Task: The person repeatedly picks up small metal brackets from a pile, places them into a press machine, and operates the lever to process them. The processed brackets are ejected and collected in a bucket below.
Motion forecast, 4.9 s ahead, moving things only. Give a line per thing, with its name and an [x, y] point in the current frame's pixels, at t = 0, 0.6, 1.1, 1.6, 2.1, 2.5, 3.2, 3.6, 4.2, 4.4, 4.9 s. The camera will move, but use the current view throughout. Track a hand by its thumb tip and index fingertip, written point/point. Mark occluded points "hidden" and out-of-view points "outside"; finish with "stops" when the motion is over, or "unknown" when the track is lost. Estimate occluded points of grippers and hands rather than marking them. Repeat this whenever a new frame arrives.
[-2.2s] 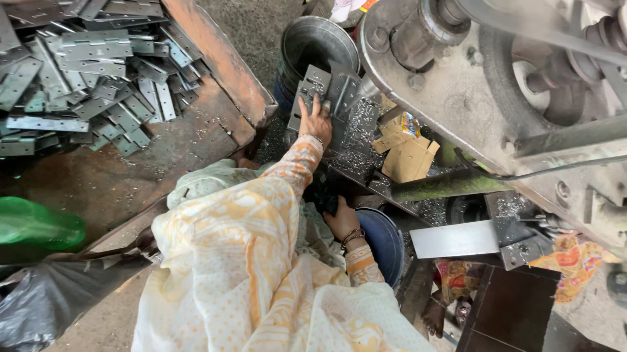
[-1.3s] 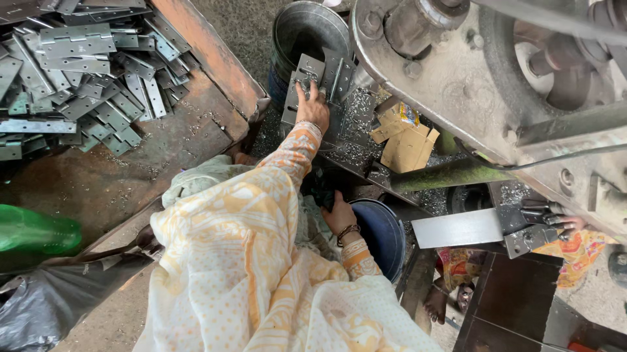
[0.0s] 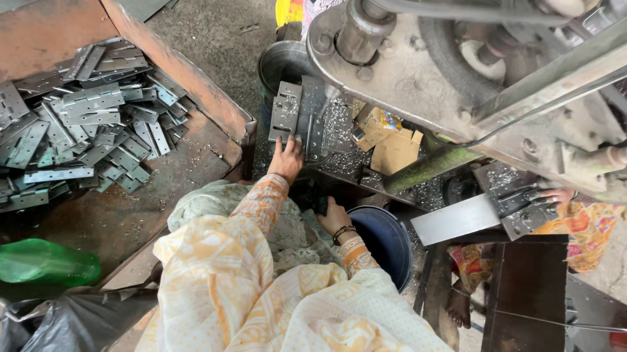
steel hinge bracket: [310, 135] [334, 145] [313, 142] [314, 130] [319, 126] [315, 118] [321, 116] [320, 107] [322, 102] stops
left hand: [298, 161]/[300, 149] [312, 143]/[311, 137] [292, 142]/[288, 122] [309, 153]/[307, 144] [310, 150]/[308, 140] [309, 148]/[306, 141] [311, 141]/[308, 132] [312, 141]/[309, 133] [313, 138]/[311, 129] [312, 136]/[309, 127] [313, 128]/[311, 117]
right hand: [317, 216]/[328, 200] [344, 170]/[348, 164] [326, 162]/[329, 153] [322, 206]/[331, 181] [326, 211]/[338, 196] [317, 219]/[328, 200] [318, 219]/[329, 200] [325, 209]/[336, 190] [320, 217]/[330, 197] [323, 214]/[334, 195] [317, 220]/[329, 200]

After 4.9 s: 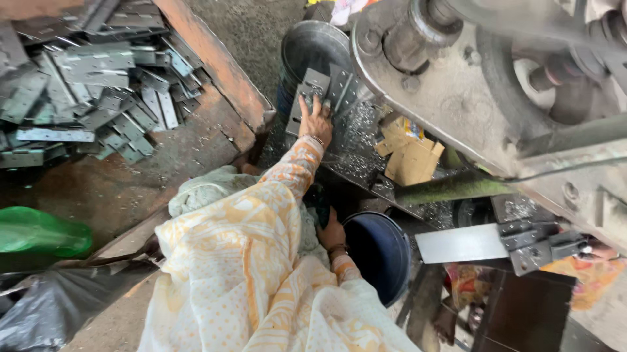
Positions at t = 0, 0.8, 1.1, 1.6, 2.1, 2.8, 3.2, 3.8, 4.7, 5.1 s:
cloth-wrapped machine lever: [322, 212] [326, 192] [327, 187] [324, 186] [325, 185] [331, 194] [333, 199] [333, 199] [324, 214] [326, 203]
steel hinge bracket: [136, 149] [136, 149] [136, 149] [136, 149] [140, 142] [158, 164] [324, 134] [335, 133] [338, 121] [336, 109]
left hand: [329, 124]/[329, 111] [146, 159]/[145, 165] [152, 157]/[137, 156] [146, 150]/[120, 149] [141, 160]/[126, 165] [169, 167]/[156, 148] [300, 154]/[317, 143] [318, 160]/[323, 146] [326, 154]/[335, 141] [327, 141]/[320, 136]
right hand: [317, 218]/[332, 199] [325, 206]/[335, 192] [327, 203]/[337, 186] [324, 201]/[337, 182] [325, 199]/[335, 183] [328, 210]/[339, 195] [331, 211]/[344, 200] [330, 211]/[343, 197] [321, 225]/[335, 205] [323, 215]/[338, 196]

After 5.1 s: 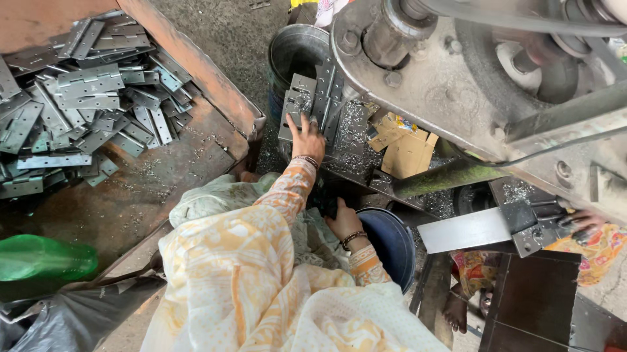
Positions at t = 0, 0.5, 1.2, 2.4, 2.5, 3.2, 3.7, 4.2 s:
steel hinge bracket: [326, 112] [330, 108] [329, 111] [335, 94] [335, 92] [326, 105] [319, 140] [341, 150]
left hand: [322, 144]/[315, 140] [327, 142]/[320, 135] [326, 146]/[317, 142] [325, 123]/[323, 114] [326, 120]/[324, 110] [316, 141]/[314, 129] [310, 168]/[310, 155] [319, 151]/[316, 147]
right hand: [326, 217]/[339, 197] [328, 214]/[341, 194] [322, 221]/[336, 200] [331, 213]/[343, 195] [327, 220]/[340, 200] [327, 217]/[339, 199] [325, 219]/[338, 201] [352, 173]/[358, 167]

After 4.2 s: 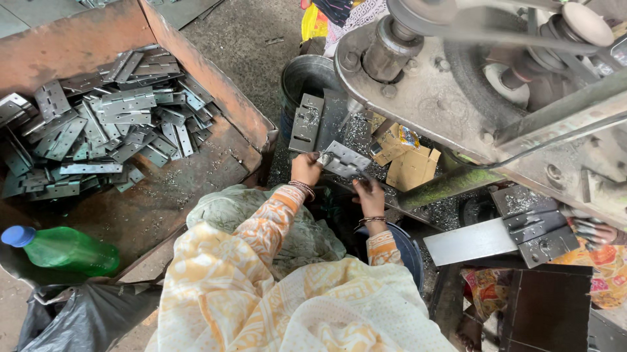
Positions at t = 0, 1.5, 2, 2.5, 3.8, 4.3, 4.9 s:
steel hinge bracket: [345, 160] [332, 139] [336, 127] [334, 125] [336, 121] [339, 119] [342, 108]
left hand: [325, 160]/[322, 157] [325, 158]/[321, 151] [329, 149]/[325, 143] [330, 156]/[324, 150] [329, 151]/[324, 145] [329, 150]/[325, 143] [329, 138]/[327, 132]
right hand: [356, 181]/[361, 176] [328, 230]/[341, 209] [329, 233]/[342, 213] [329, 229]/[342, 209] [335, 225]/[346, 204] [328, 231]/[340, 210] [327, 228]/[339, 208]

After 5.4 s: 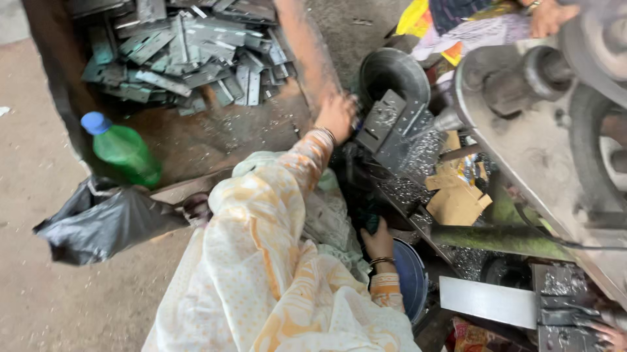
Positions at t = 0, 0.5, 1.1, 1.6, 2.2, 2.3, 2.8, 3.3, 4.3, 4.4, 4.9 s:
cloth-wrapped machine lever: [369, 221] [372, 217] [372, 214] [370, 212] [370, 220] [373, 224] [375, 222] [368, 229] [364, 229] [359, 231] [373, 221]
steel hinge bracket: [192, 103] [192, 103] [194, 106] [193, 116] [256, 125] [307, 123] [403, 160] [405, 149] [408, 137] stops
left hand: [353, 119]/[356, 104] [197, 116]/[175, 112] [185, 107]/[167, 107] [193, 129]/[170, 127] [250, 134]/[245, 117] [301, 140]/[304, 120] [385, 193]/[399, 188] [389, 177]/[396, 168] [398, 168]/[395, 158] [399, 167]/[397, 154] [400, 165]/[399, 154]
right hand: [362, 230]/[379, 215] [364, 229]/[379, 214] [366, 227]/[382, 211] [364, 225]/[378, 210] [363, 235]/[380, 224] [368, 238]/[384, 228] [371, 236]/[386, 223] [361, 239]/[380, 225] [357, 237]/[376, 223] [354, 237]/[374, 224] [368, 232]/[388, 219]

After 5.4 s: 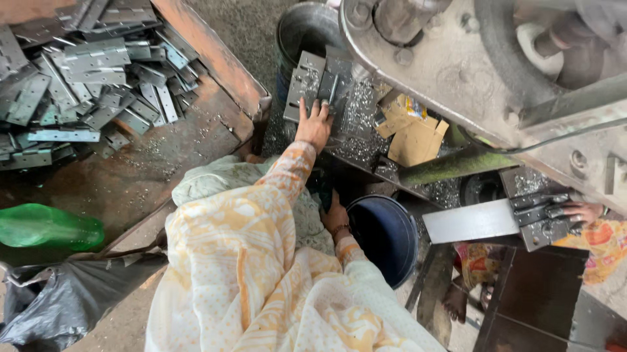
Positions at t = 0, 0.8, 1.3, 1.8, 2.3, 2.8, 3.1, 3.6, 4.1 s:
cloth-wrapped machine lever: [325, 198] [326, 198] [330, 192] [324, 197] [329, 187] stops
steel hinge bracket: [334, 89] [337, 83] [339, 74] [340, 71] [329, 97] [331, 121] stops
left hand: [329, 124]/[330, 113] [326, 117]/[327, 103] [330, 105]/[328, 94] [328, 106]/[328, 95] [318, 134]/[316, 123] [295, 149]/[329, 157] [304, 207]/[317, 212] [318, 165]/[323, 148] [325, 139]/[325, 132]

